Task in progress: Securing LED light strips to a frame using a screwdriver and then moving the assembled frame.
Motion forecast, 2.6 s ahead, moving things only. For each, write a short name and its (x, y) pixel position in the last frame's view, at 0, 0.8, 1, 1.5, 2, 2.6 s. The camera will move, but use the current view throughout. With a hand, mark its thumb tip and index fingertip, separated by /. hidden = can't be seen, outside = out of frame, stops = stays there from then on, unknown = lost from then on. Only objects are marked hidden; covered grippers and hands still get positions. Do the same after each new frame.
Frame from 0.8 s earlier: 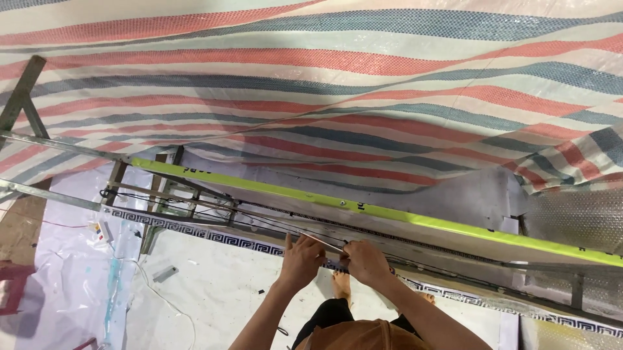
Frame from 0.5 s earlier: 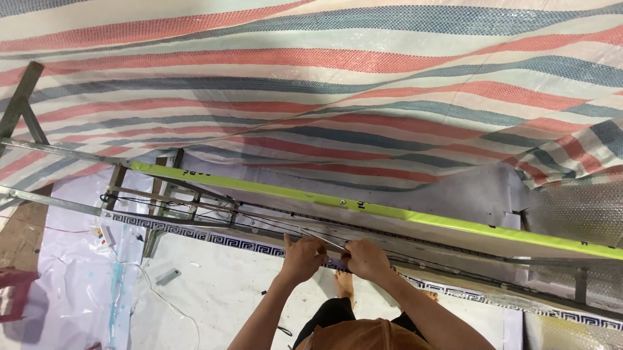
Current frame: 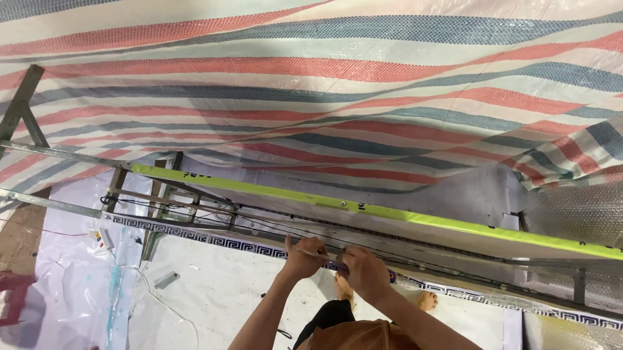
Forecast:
screwdriver with blue handle: (346, 264) (346, 262) (341, 263) (345, 262) (298, 249) (274, 210)
left hand: (325, 257)/(321, 259) (315, 268)/(312, 258) (319, 270)/(317, 260) (306, 275)/(307, 263) (247, 271)/(249, 258) (212, 206)/(213, 195)
right hand: (342, 270)/(346, 264) (344, 275)/(344, 262) (343, 279)/(339, 262) (345, 276)/(347, 265) (285, 254)/(290, 249) (265, 220)/(269, 200)

